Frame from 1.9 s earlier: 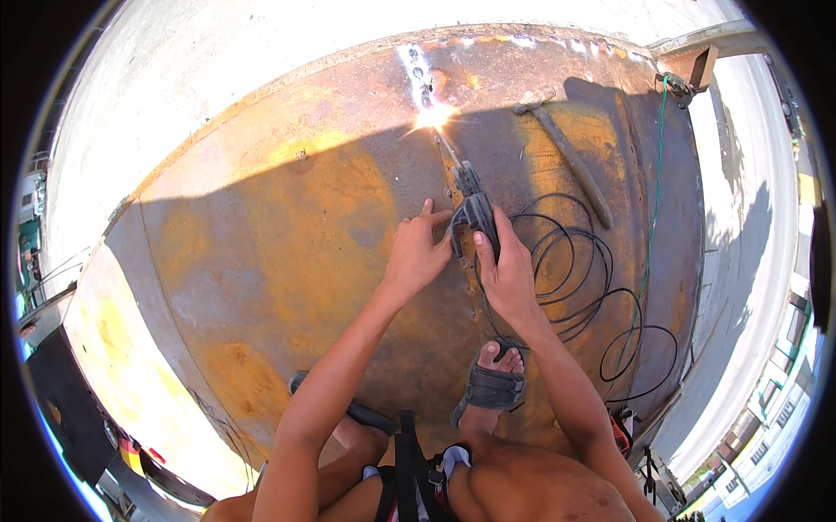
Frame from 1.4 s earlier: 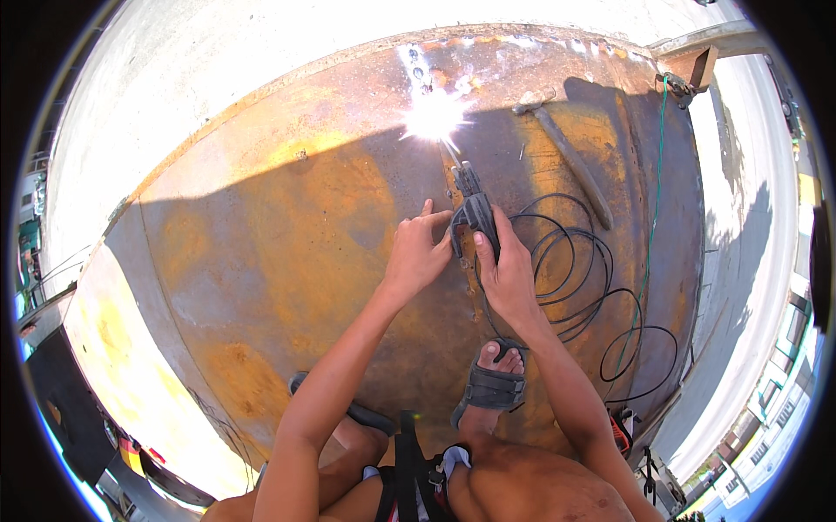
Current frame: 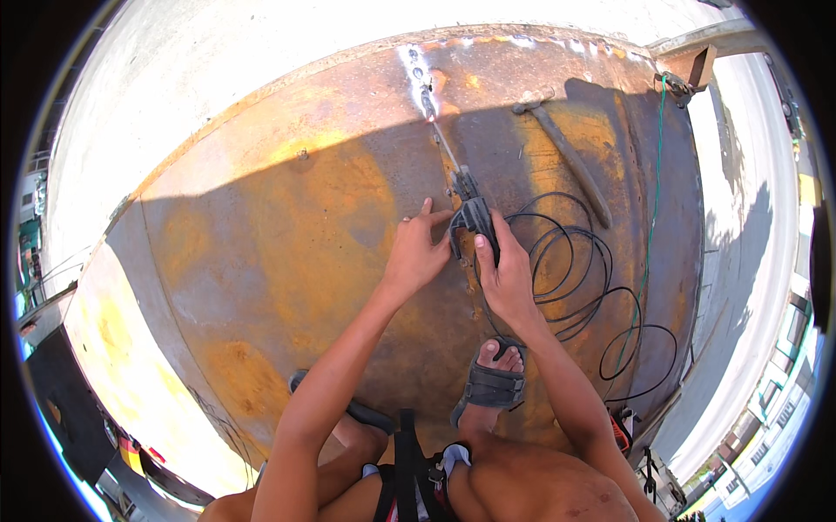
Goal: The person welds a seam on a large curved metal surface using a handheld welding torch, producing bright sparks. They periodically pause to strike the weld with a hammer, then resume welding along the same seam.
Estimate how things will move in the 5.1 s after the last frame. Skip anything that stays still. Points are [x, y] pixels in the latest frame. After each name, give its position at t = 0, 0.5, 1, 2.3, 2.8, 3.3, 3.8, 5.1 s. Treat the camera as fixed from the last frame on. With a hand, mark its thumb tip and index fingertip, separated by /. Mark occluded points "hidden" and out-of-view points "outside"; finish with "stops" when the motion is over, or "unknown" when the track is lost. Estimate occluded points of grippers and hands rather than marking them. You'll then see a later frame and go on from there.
black welding electrode holder: [475, 214] [475, 213] [475, 213] [444, 239] [424, 274] [425, 272] [429, 277] [467, 270]
wooden-handled hammer: [568, 153] [568, 153] [568, 153] [564, 148] [526, 113] [496, 134] [485, 141] [571, 145]
left hand: [450, 233]/[450, 213] [450, 231]/[450, 215] [449, 233]/[449, 213] [438, 252]/[441, 243] [420, 296]/[415, 274] [422, 294]/[418, 274] [424, 304]/[421, 282] [458, 287]/[458, 268]
right hand: [479, 237]/[488, 209] [479, 235]/[487, 209] [479, 234]/[487, 208] [579, 186]/[597, 165] [554, 169]/[556, 186] [530, 171]/[551, 188] [515, 173]/[537, 193] [586, 181]/[601, 177]

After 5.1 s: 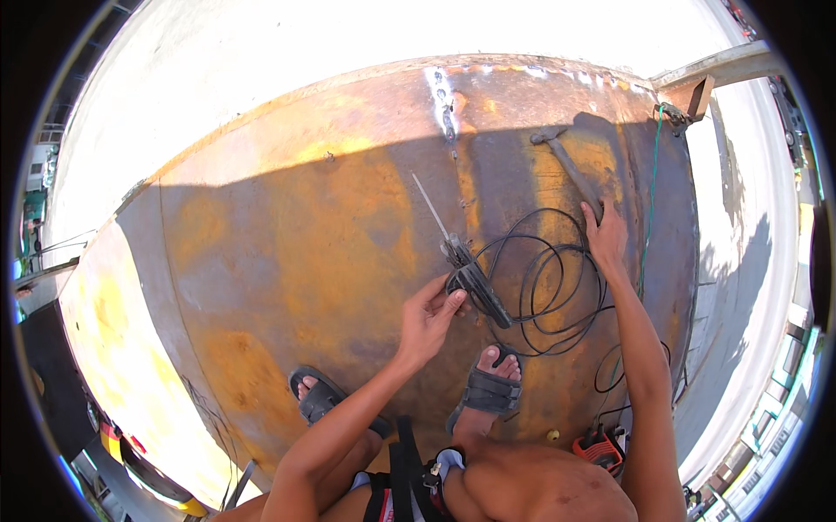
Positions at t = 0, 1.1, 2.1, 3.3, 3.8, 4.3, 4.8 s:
black welding electrode holder: [470, 277] [479, 230] stops
left hand: [461, 292]/[461, 275] [463, 259]/[460, 232] [454, 253]/[453, 242] stops
right hand: [583, 202]/[598, 199] [482, 253]/[492, 232] stops

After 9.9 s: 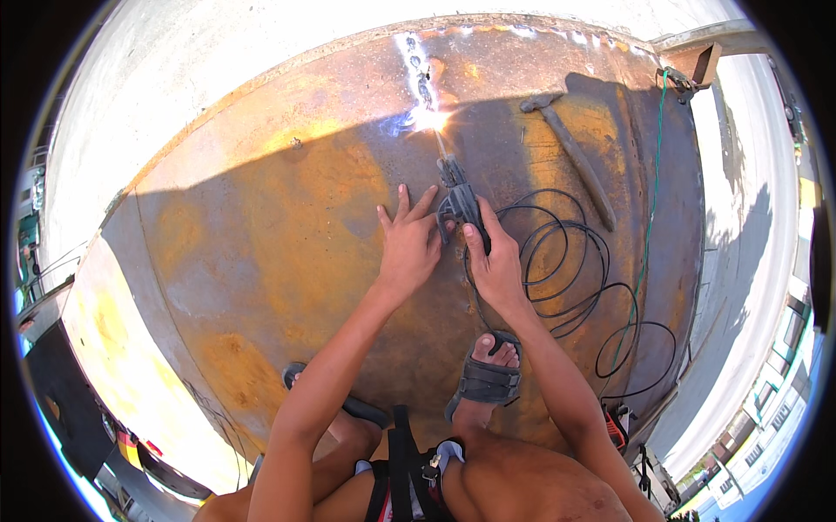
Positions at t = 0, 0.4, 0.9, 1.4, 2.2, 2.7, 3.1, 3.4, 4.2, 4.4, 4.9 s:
black welding electrode holder: [461, 202] [461, 199] [475, 204] [467, 208] [463, 207] [460, 199] [459, 198] [461, 196] [464, 196] [480, 196] [473, 198]

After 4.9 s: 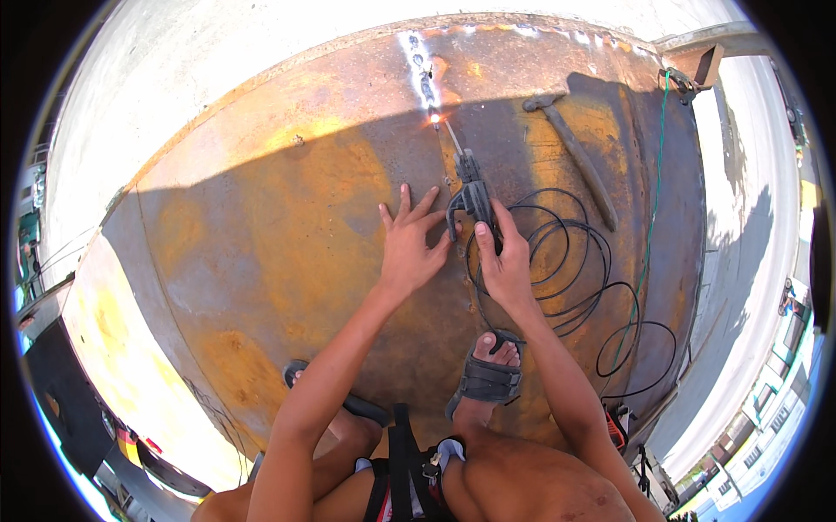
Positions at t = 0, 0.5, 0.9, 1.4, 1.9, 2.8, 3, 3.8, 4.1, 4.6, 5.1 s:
black welding electrode holder: [475, 197] [475, 191] [470, 200] [471, 215] [472, 221] [463, 205] stops
left hand: [455, 231]/[448, 213] [452, 230]/[448, 214] [453, 238]/[448, 219] [454, 248]/[448, 221] [453, 251]/[446, 226] [438, 236]/[442, 227] stops
right hand: [480, 224]/[489, 200] [478, 221]/[488, 196] [475, 231]/[484, 206] [474, 244]/[484, 217] [477, 250]/[483, 222] [470, 230]/[479, 203] stops

